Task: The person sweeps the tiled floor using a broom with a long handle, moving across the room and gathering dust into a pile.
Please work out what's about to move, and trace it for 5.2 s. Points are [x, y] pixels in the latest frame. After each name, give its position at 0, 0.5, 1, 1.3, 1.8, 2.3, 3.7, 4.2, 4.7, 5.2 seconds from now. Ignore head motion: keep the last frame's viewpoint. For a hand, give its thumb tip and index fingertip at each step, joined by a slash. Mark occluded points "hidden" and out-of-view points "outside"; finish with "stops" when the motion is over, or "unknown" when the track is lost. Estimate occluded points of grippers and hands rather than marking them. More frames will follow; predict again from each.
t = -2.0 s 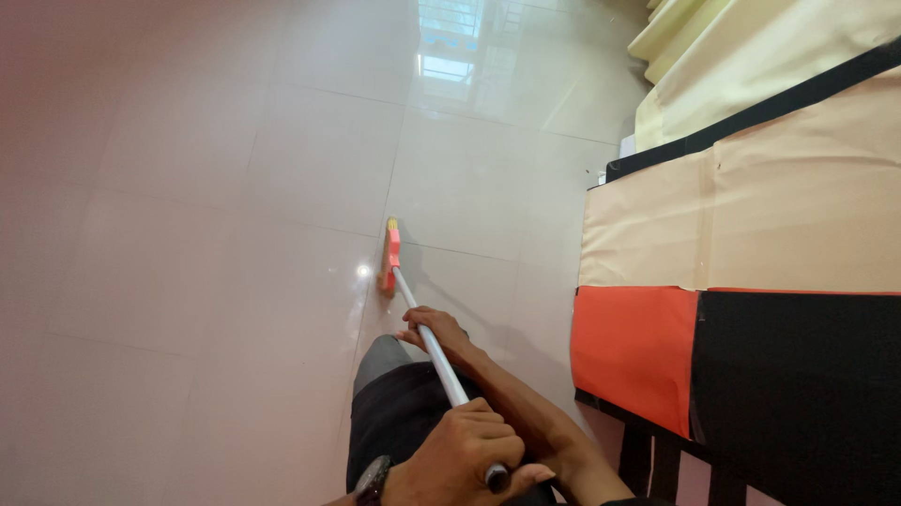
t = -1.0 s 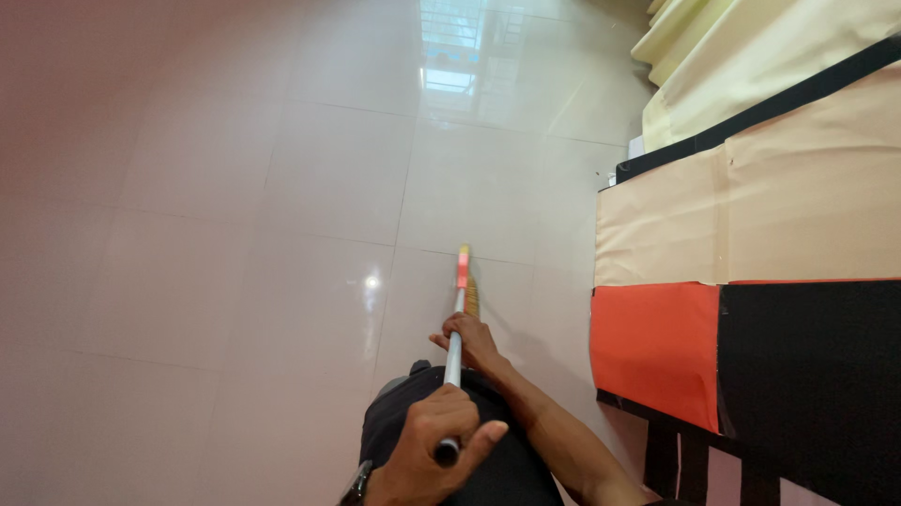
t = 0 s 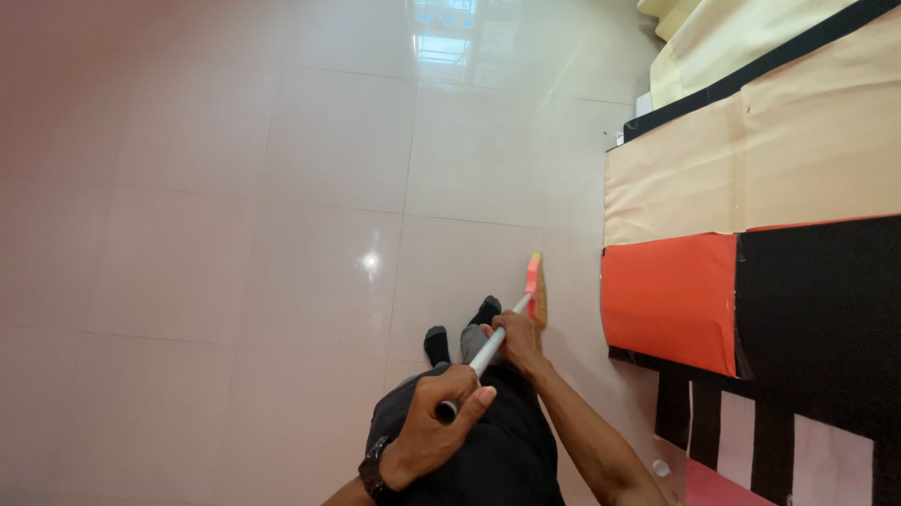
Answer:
broom with white handle and orange head: [498, 335] [441, 332] [480, 358] [471, 355] [429, 365] [482, 377] [513, 422] [500, 440] [533, 470] [510, 466]
left hand: [492, 391]/[468, 413] [547, 476]/[503, 480] [410, 386]/[410, 421] [433, 389]/[432, 419] outside [400, 386]/[402, 427] [472, 463]/[475, 501] outside outside outside
right hand: [483, 328]/[497, 336] [419, 321]/[426, 322] [466, 349]/[482, 352] [458, 348]/[474, 352] [404, 352]/[417, 352] [466, 364]/[483, 366] [495, 403]/[510, 404] [458, 405]/[468, 402] [507, 435]/[527, 440] [476, 427]/[494, 432]

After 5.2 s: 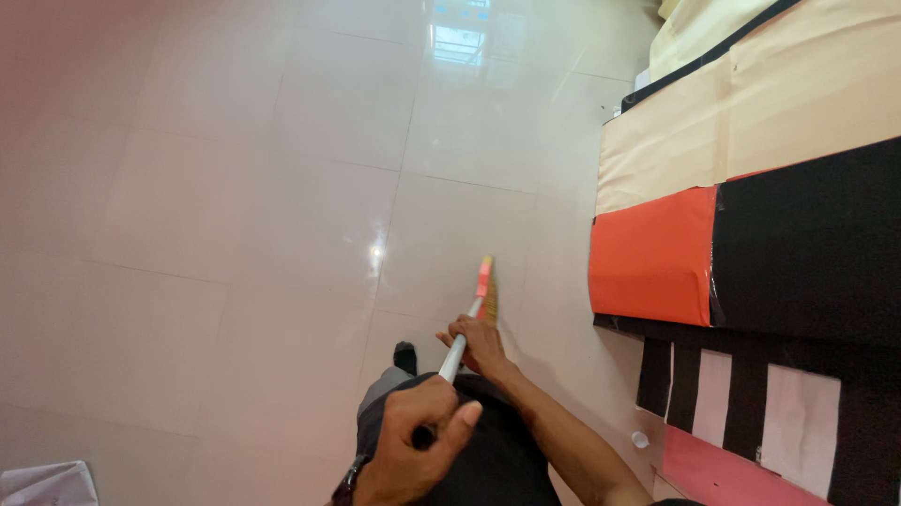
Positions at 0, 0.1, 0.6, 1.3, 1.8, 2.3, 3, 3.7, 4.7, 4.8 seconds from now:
broom with white handle and orange head: [459, 343] [442, 337] [406, 353] [406, 361] [374, 375] [428, 380] [362, 384] [443, 433] [472, 463] [478, 464]
left hand: [475, 407]/[441, 435] [503, 434]/[459, 455] outside [379, 432]/[342, 453] outside [362, 405]/[362, 426] outside [406, 501]/outside outside outside
right hand: [439, 335]/[457, 341] [418, 328]/[438, 335] [394, 343]/[418, 348] [401, 341]/[419, 350] [370, 352]/[392, 358] [424, 367]/[441, 375] [349, 366]/[365, 369] [431, 418]/[450, 419] [467, 438]/[475, 438] [473, 443]/[477, 437]

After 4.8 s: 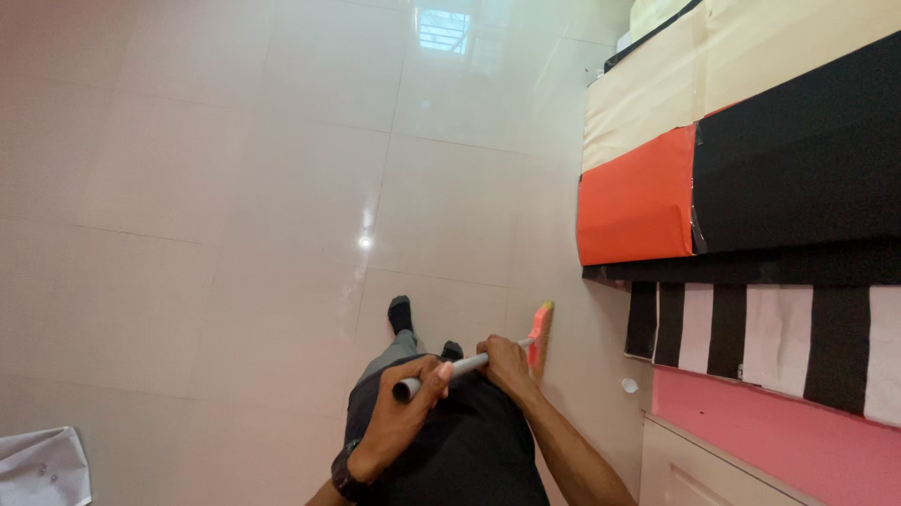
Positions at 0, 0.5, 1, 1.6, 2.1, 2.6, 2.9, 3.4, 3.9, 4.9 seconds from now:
broom with white handle and orange head: [480, 360] [443, 354] [471, 387] [449, 387] [391, 396] [460, 424] [435, 409] [351, 406] [376, 426] [297, 385]
left hand: [446, 364]/[434, 401] [544, 482]/[504, 485] [445, 440]/[419, 464] [493, 491]/outside outside [411, 481]/[407, 492] [403, 494]/[399, 489] outside [227, 490]/outside outside
right hand: [472, 361]/[476, 357] [414, 346]/[426, 341] [454, 379]/[473, 381] [430, 374]/[448, 377] [372, 372]/[395, 376] [462, 407]/[477, 410] [437, 391]/[449, 393] [343, 389]/[356, 385] [389, 399]/[407, 406] [297, 375]/[309, 366]

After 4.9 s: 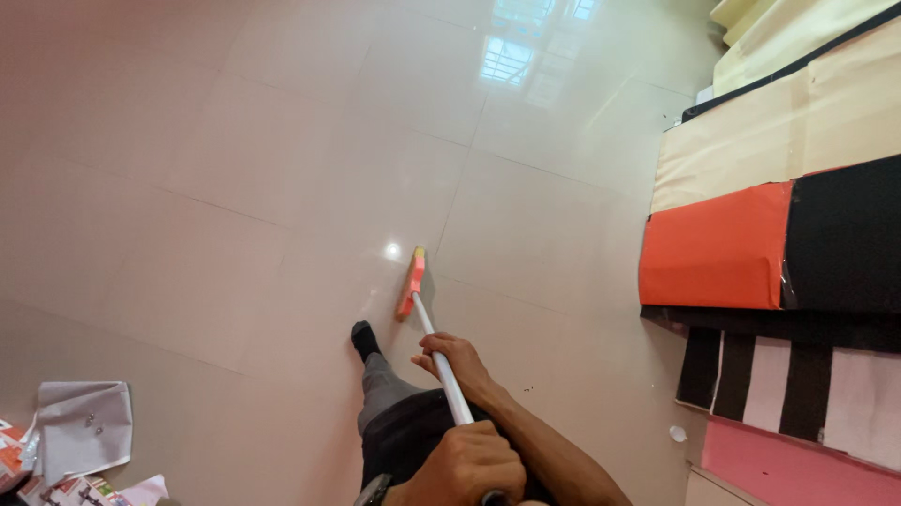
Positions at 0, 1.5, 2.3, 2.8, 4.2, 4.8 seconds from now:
broom with white handle and orange head: [442, 363] [271, 255] [321, 278] [292, 227] [317, 190] [358, 199]
left hand: [539, 502]/[497, 493] [281, 370]/[245, 371] [261, 286]/[247, 310] [310, 297]/[290, 306] [252, 168]/[238, 208] [318, 153]/[308, 177]
right hand: [414, 356]/[422, 350] [272, 270]/[291, 273] [327, 279]/[342, 283] [293, 236]/[303, 241] [318, 213]/[346, 225] [365, 224]/[371, 231]

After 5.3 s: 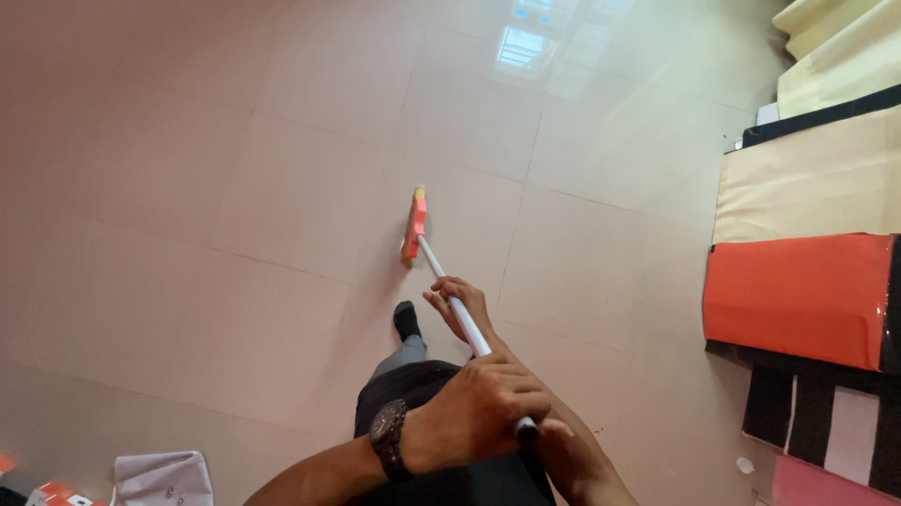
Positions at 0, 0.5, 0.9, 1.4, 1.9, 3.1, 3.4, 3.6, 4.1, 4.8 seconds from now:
broom with white handle and orange head: [459, 308] [441, 318] [419, 308] [377, 267] [434, 285] [425, 221] [470, 252] [457, 236] [435, 184] [474, 225]
left hand: [571, 430]/[538, 413] [391, 332]/[378, 355] [398, 331]/[369, 351] [434, 415]/[387, 386] [351, 252]/[354, 294] [360, 216]/[350, 249] [411, 205]/[397, 245] [433, 206]/[425, 240] [548, 248]/[503, 257] [422, 210]/[425, 241]
right hand: [426, 291]/[443, 298] [431, 312]/[449, 326] [405, 311]/[426, 319] [356, 265]/[372, 272] [427, 282]/[443, 298] [406, 229]/[429, 248] [454, 256]/[471, 276] [436, 248]/[456, 264] [403, 197]/[416, 203] [454, 239]/[472, 249]

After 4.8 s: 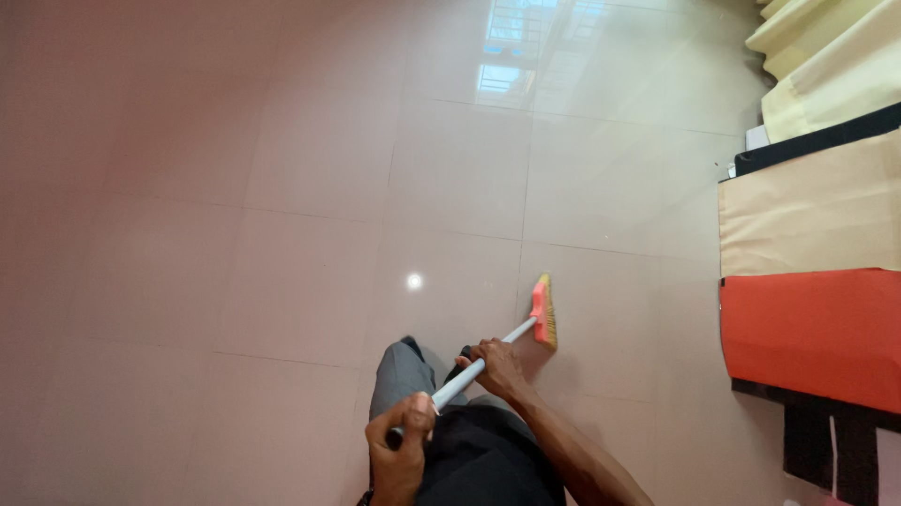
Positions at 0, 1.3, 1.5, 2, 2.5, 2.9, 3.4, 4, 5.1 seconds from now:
broom with white handle and orange head: [477, 367] [464, 309] [437, 291] [383, 259] [424, 257] [444, 246] [419, 198] [460, 229] [457, 184]
left hand: [420, 397]/[428, 430] [385, 286]/[387, 324] [381, 280]/[373, 318] [455, 360]/[411, 358] [322, 232]/[320, 278] [403, 230]/[383, 265] [529, 267]/[483, 268] [379, 171]/[383, 225] [409, 149]/[397, 200]
right hand: [458, 361]/[478, 368] [453, 310]/[467, 319] [425, 294]/[441, 305] [369, 263]/[379, 264] [417, 263]/[433, 274] [434, 257]/[445, 266] [397, 218]/[412, 223] [447, 252]/[462, 257] [437, 207]/[455, 217]

